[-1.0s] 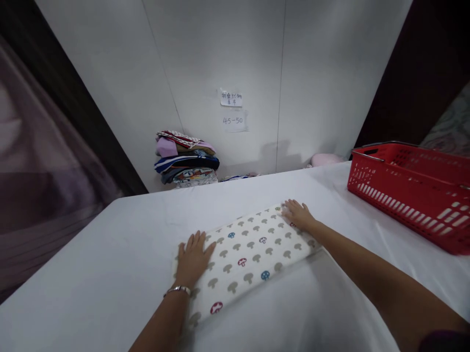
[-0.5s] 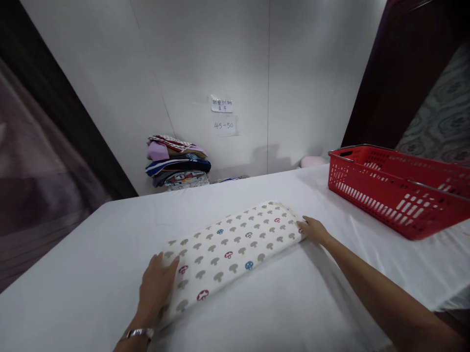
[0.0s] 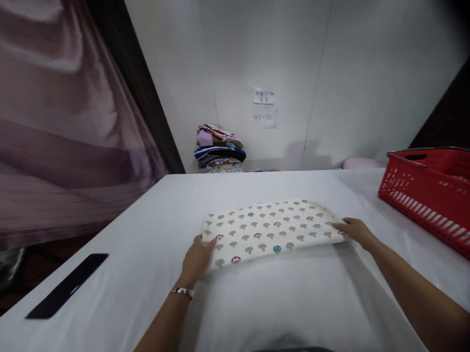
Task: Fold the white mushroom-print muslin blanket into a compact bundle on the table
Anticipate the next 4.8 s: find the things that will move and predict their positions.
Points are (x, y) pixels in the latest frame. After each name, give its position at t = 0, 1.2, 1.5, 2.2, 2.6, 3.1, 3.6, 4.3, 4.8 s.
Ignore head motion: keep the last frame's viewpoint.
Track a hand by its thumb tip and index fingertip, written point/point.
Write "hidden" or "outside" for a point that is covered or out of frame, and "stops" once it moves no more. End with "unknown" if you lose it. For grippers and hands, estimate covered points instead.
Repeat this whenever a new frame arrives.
white mushroom-print muslin blanket: (270, 231) (278, 241) (277, 241) (273, 239) (270, 242) (260, 238) (261, 236) (268, 242) (267, 240)
left hand: (214, 239)/(203, 237) (210, 275)/(207, 280) (211, 288)/(205, 299) (217, 221)/(213, 224) stops
right hand: (333, 223)/(335, 226) (249, 283)/(239, 258) (237, 301)/(224, 278) (206, 302)/(198, 290) (207, 306)/(202, 296) (255, 245)/(254, 229) (324, 222)/(328, 213) (309, 201)/(310, 201) (311, 203)/(310, 202)

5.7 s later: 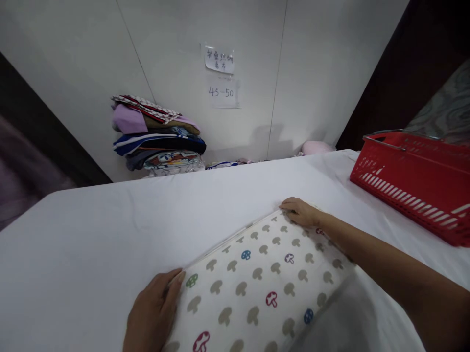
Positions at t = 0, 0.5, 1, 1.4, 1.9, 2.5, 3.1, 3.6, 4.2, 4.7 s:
right hand: (287, 214)/(277, 209) (284, 212)/(279, 213) (281, 212)/(279, 215) (281, 211)/(278, 213) (281, 212)/(279, 215) (280, 213)/(277, 215) (280, 214)/(277, 215) (281, 214)/(280, 216) (284, 210)/(282, 208) (301, 204)/(301, 201)

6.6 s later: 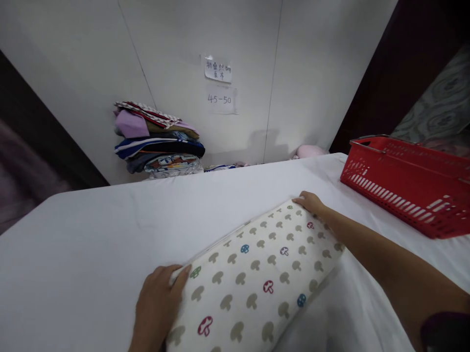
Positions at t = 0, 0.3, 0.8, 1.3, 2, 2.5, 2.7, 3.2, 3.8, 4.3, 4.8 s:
white mushroom-print muslin blanket: (259, 264) (257, 255) (255, 257) (253, 262) (256, 260) (256, 261) (258, 263) (267, 270) (263, 276) (260, 283) (258, 270)
right hand: (293, 197)/(297, 197) (279, 187)/(284, 183) (277, 206)/(276, 196) (282, 218)/(281, 207) unknown

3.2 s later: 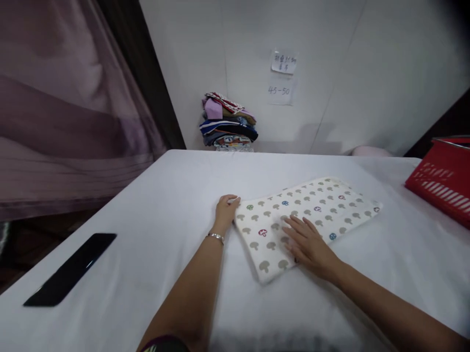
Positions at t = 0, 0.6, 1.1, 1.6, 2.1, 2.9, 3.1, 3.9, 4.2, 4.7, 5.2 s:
white mushroom-print muslin blanket: (301, 217) (298, 217) (294, 221) (291, 222) stops
right hand: (287, 250)/(278, 234) (266, 284)/(255, 271) (264, 288)/(251, 265) (289, 192)/(282, 188) (287, 192)/(281, 192) (286, 192)/(285, 193) (286, 191)/(282, 192) (284, 192)/(280, 193) (288, 188)/(284, 188) (310, 181)/(307, 183) (311, 179)/(308, 182)

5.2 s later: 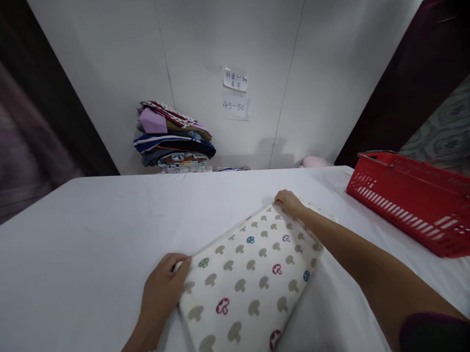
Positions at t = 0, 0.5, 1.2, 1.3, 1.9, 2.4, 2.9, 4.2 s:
right hand: (277, 202)/(275, 204) (286, 198)/(280, 196) (288, 195)/(287, 197) (286, 196)/(285, 197) (286, 194)/(292, 192) (282, 190)/(288, 190) (262, 209)/(261, 197) outside/(234, 323)

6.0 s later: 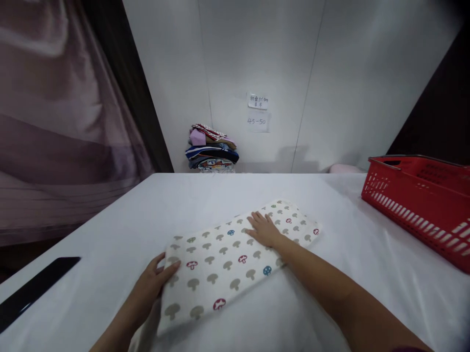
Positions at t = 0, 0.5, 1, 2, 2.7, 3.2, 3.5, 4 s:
white mushroom-print muslin blanket: (239, 250) (271, 225) (278, 229) (281, 226) (281, 225) (281, 226) (279, 225) (272, 226)
left hand: (181, 257)/(169, 250) (247, 195)/(236, 183) (296, 202)/(291, 198) (283, 231)/(282, 223) (272, 221)/(267, 213) unknown
right hand: (247, 229)/(248, 217) (254, 211)/(239, 212) (307, 205)/(287, 208) (298, 211)/(300, 210) (303, 212)/(305, 213) (289, 219)/(289, 208) (291, 216)/(291, 207) (294, 230)/(297, 219)

